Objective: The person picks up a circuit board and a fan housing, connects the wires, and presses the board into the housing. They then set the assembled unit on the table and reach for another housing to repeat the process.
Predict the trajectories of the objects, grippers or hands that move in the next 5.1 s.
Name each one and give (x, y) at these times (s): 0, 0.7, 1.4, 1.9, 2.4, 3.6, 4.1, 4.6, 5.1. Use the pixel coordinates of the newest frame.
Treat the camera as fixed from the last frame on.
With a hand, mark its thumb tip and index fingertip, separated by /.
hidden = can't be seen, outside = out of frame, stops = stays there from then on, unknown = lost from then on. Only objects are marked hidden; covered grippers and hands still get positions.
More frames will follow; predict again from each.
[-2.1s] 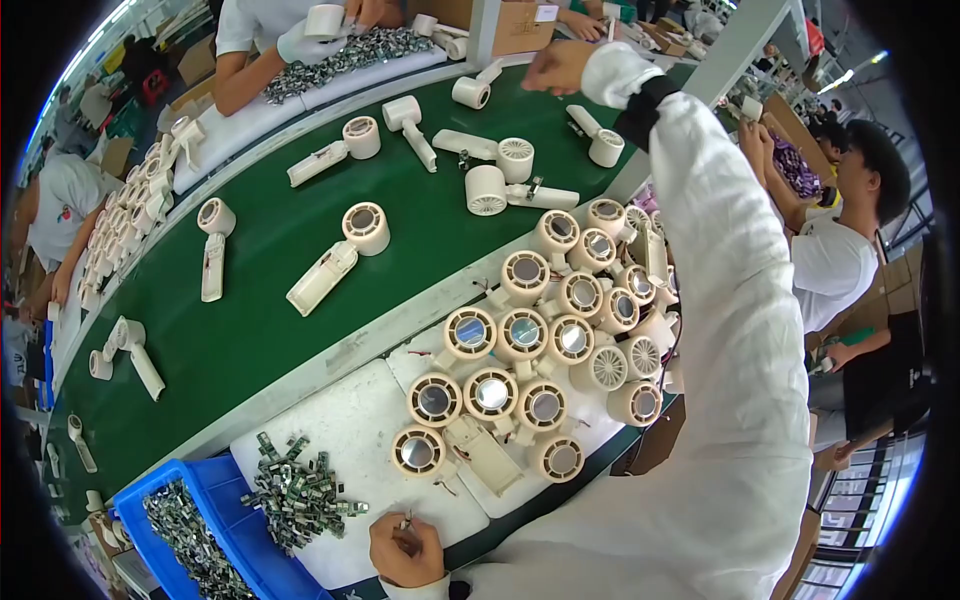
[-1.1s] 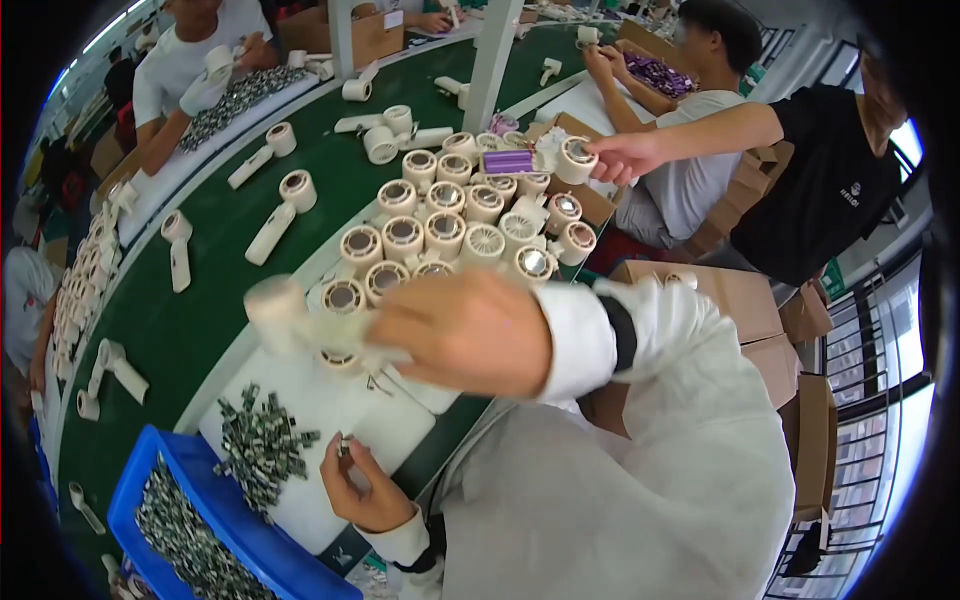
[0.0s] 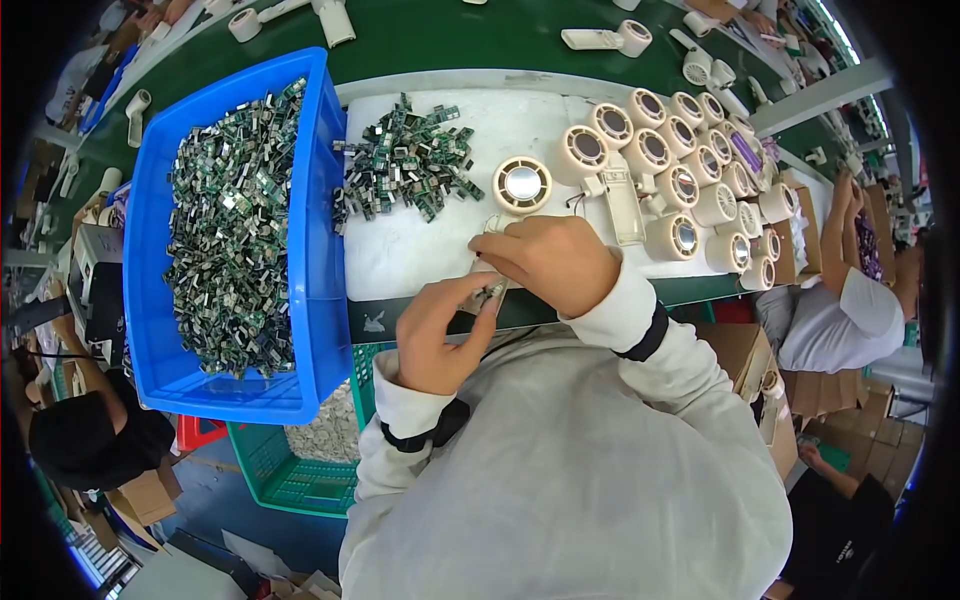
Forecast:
cream handheld fan housing: (510, 214) (519, 243) (522, 238) (538, 234) (538, 238) (536, 233) (541, 240) (545, 235) (531, 227)
small green circuit board: (487, 291) (464, 258) (471, 251) (491, 245) (497, 252) (495, 241) (505, 247) (514, 248) (506, 240)
left hand: (490, 304)/(486, 278) (473, 275)/(461, 244) (479, 264)/(472, 238) (483, 261)/(481, 226) (488, 270)/(490, 237) (492, 259)/(492, 229) (500, 264)/(497, 233) (499, 271)/(510, 236) (496, 272)/(502, 236)
right hand: (505, 259)/(484, 240) (502, 262)/(501, 244) (505, 262)/(507, 253) (519, 256)/(518, 243) (523, 257)/(523, 247) (520, 270)/(506, 250) (532, 253)/(528, 229) (540, 250)/(536, 228) (525, 256)/(546, 240)

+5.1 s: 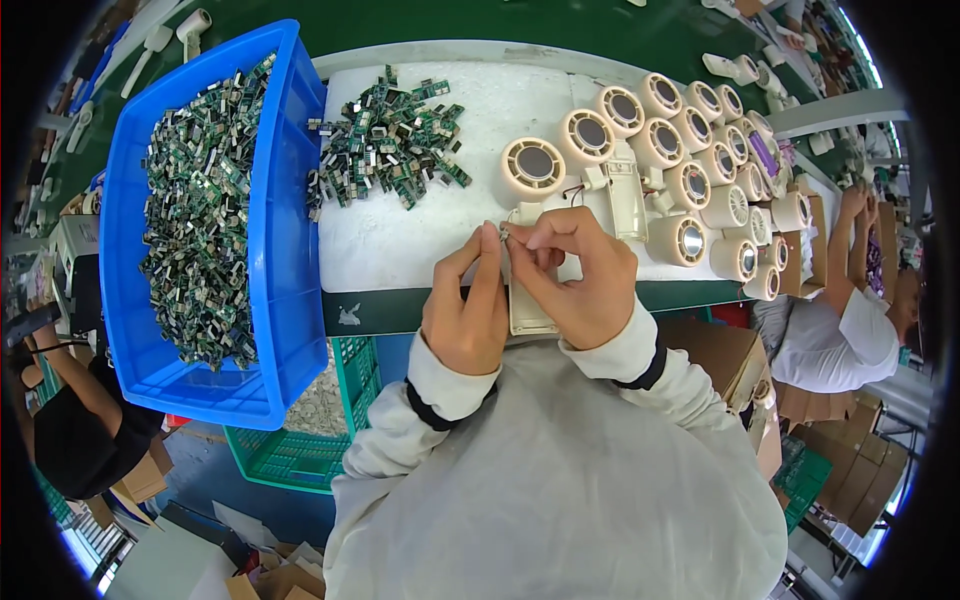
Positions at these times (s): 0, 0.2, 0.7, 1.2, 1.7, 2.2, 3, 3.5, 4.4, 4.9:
cream handheld fan housing: (530, 217) (542, 225) (613, 4) (697, 11) (682, 6) hidden hidden hidden hidden hidden
cream handheld fan housing: (730, 67) (730, 67) (730, 67) (730, 67) (791, 76) (739, 138) (593, 279) (523, 258) (527, 255) (530, 260)
small green circuit board: (501, 232) (509, 221) outside hidden hidden hidden hidden hidden hidden hidden
small green circuit board: hidden hidden hidden hidden hidden (335, 208) (357, 210) (475, 318) (477, 268) (481, 275)
left hand: (488, 266)/(497, 229) (439, 251)/(438, 203) (341, 215)/(335, 179) (331, 239)/(322, 206) (333, 241)/(332, 205) (342, 206)/(338, 183) (366, 213)/(362, 178) (474, 324)/(473, 299) (473, 289)/(475, 252) (475, 294)/(476, 258)
right hand: (520, 253)/(544, 238) (542, 218)/(564, 194) outside (730, 17)/(728, 21) (717, 71)/(715, 74) (767, 29)/(765, 32) (644, 395)/(653, 378) (520, 282)/(525, 268) (509, 283)/(505, 266) (510, 289)/(507, 272)

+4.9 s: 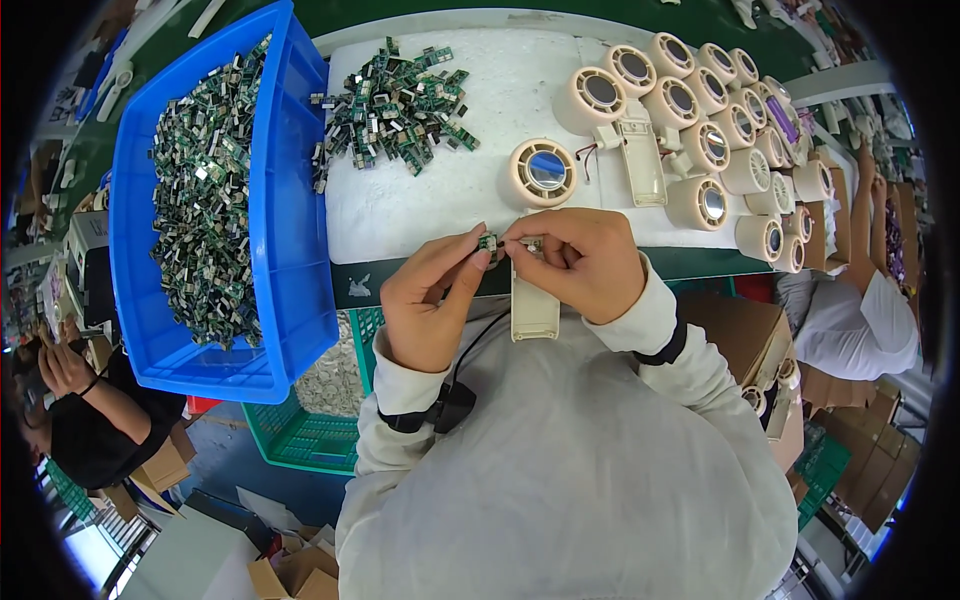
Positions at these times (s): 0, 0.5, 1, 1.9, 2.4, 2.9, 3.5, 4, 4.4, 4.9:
cream handheld fan housing: (538, 225) (540, 235) (533, 229) (533, 221) (535, 194) outside stops
cream handheld fan housing: outside outside outside outside outside outside outside outside (685, 55) (525, 210)
small green circuit board: (487, 243) (500, 256) (489, 240) (499, 242) (464, 203) hidden hidden hidden hidden hidden
left hand: (482, 263)/(482, 225) (486, 268)/(495, 239) (485, 260)/(491, 229) (489, 264)/(492, 235) (486, 265)/(464, 174) outside (671, 2)/(692, 10) outside (654, 139)/(681, 118) (484, 289)/(507, 253)
right hand: (518, 256)/(514, 238) (532, 260)/(526, 243) (529, 261)/(524, 241) (514, 264)/(516, 248) (553, 228)/(552, 194) (581, 324)/(565, 306) (578, 282)/(554, 268) (578, 274)/(565, 264) (621, 293)/(599, 281) (544, 227)/(530, 188)

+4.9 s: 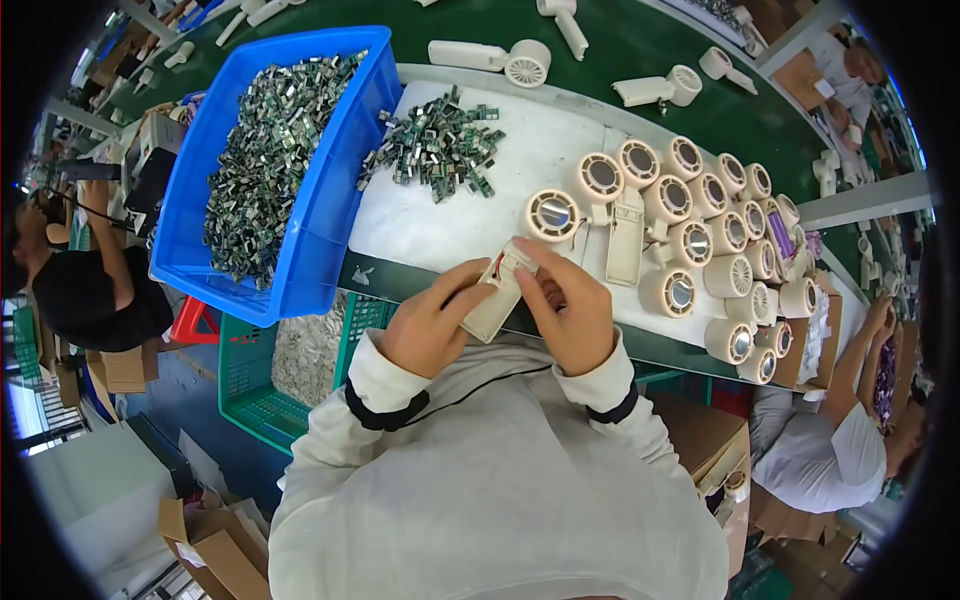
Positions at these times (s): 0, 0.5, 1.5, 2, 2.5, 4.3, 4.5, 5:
cream handheld fan housing: (519, 261) (519, 249) (525, 250) (528, 255) (525, 256) (538, 252) stops
left hand: (463, 314)/(490, 289) (453, 280)/(466, 249) (478, 280)/(466, 279) (480, 270)/(483, 262) (475, 286)/(473, 276) (489, 271)/(505, 243) (488, 272)/(504, 243) (494, 264)/(505, 236)
right hand: (527, 276)/(524, 241) (512, 263)/(508, 226) (504, 274)/(505, 259) (504, 277)/(505, 267) (502, 280)/(505, 270) (525, 276)/(533, 263) (518, 279)/(525, 265) (526, 283)/(532, 261)

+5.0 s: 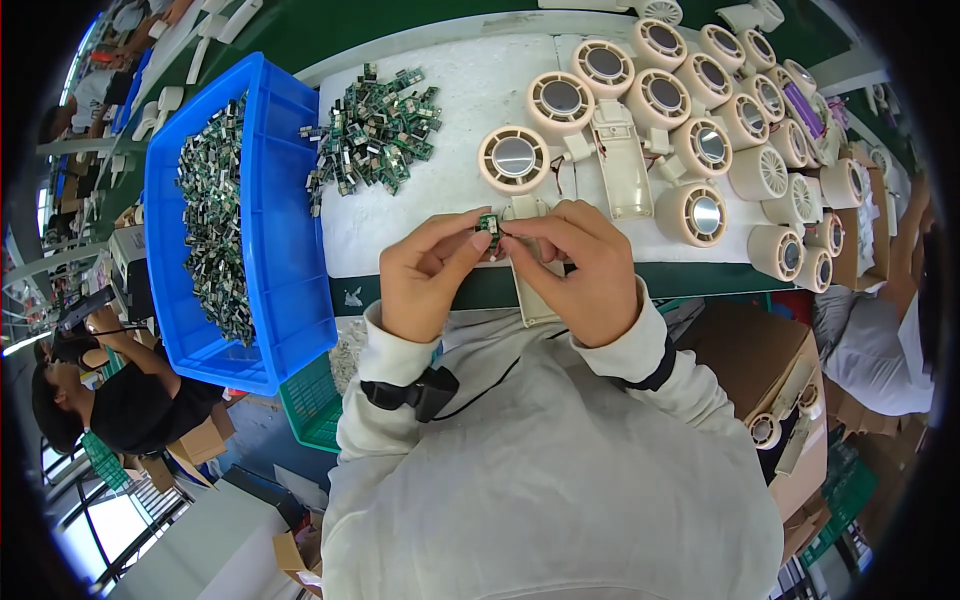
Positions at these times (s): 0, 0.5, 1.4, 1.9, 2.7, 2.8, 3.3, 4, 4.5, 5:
cream handheld fan housing: (525, 210) (518, 209) (529, 203) (529, 207) (519, 224) (520, 228) (443, 6) outside outside outside
cream handheld fan housing: (622, 4) (622, 4) (622, 4) (622, 4) (622, 4) (622, 4) (622, 4) (701, 4) (469, 149) (490, 224)
small green circuit board: (489, 226) (489, 219) (490, 226) (500, 238) (500, 251) (496, 244) (385, 45) hidden hidden hidden
left hand: (475, 240)/(476, 205) (475, 233)/(486, 204) (485, 243)/(486, 207) (486, 256)/(493, 220) (484, 276)/(497, 245) (487, 271)/(498, 235) (380, 2)/outside outside (417, 227)/(405, 221) (473, 261)/(451, 243)
right hand: (519, 249)/(515, 224) (520, 268)/(501, 251) (520, 240)/(528, 225) (525, 241)/(529, 228) (520, 257)/(519, 242) (515, 257)/(514, 242) (529, 269)/(520, 255) (535, 307)/(527, 293) (541, 328)/(535, 309) (502, 251)/(484, 217)

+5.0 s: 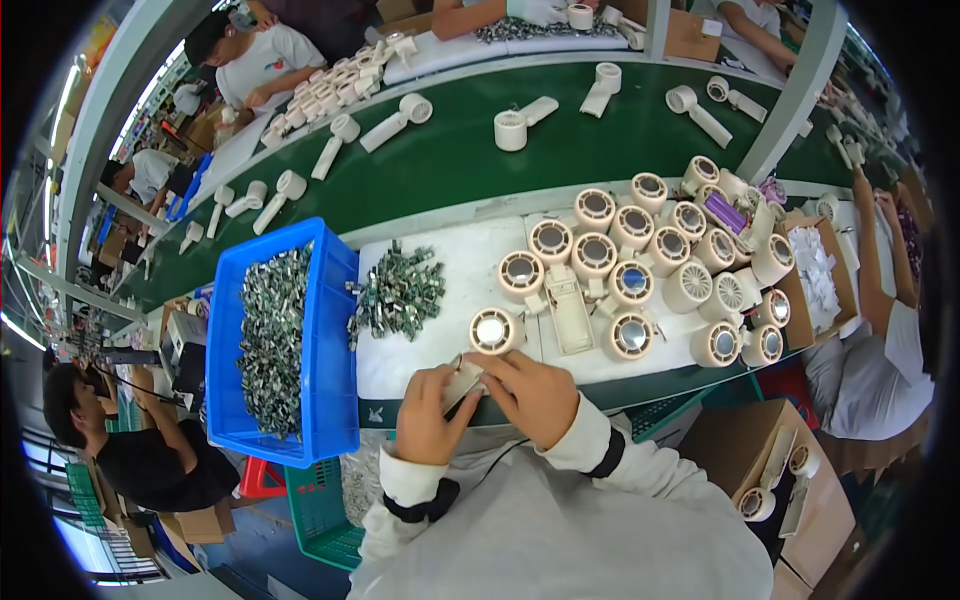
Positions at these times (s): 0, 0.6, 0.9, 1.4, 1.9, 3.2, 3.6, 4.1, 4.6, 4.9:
cream handheld fan housing: (477, 360) (484, 351) (484, 355) (501, 361) (513, 347) (499, 365) (517, 359) (510, 366) (508, 367) (514, 373)
small green circuit board: hidden hidden hidden hidden (427, 304) (455, 378) (478, 371) (476, 377) (475, 380) (486, 386)
left hand: (467, 389)/(451, 375) (472, 381)/(459, 367) (469, 375)/(454, 377) (433, 324)/(433, 305) (439, 308)/(427, 295) (469, 387)/(462, 361) (472, 382)/(472, 357) (466, 390)/(470, 365) (466, 393)/(472, 372) (476, 398)/(486, 380)
right hand: (488, 381)/(474, 356) (484, 376)/(477, 355) (484, 376)/(477, 359) (484, 378)/(484, 369) (494, 368)/(496, 355) (483, 386)/(484, 378) (497, 378)/(501, 367) (493, 388)/(495, 379) stops

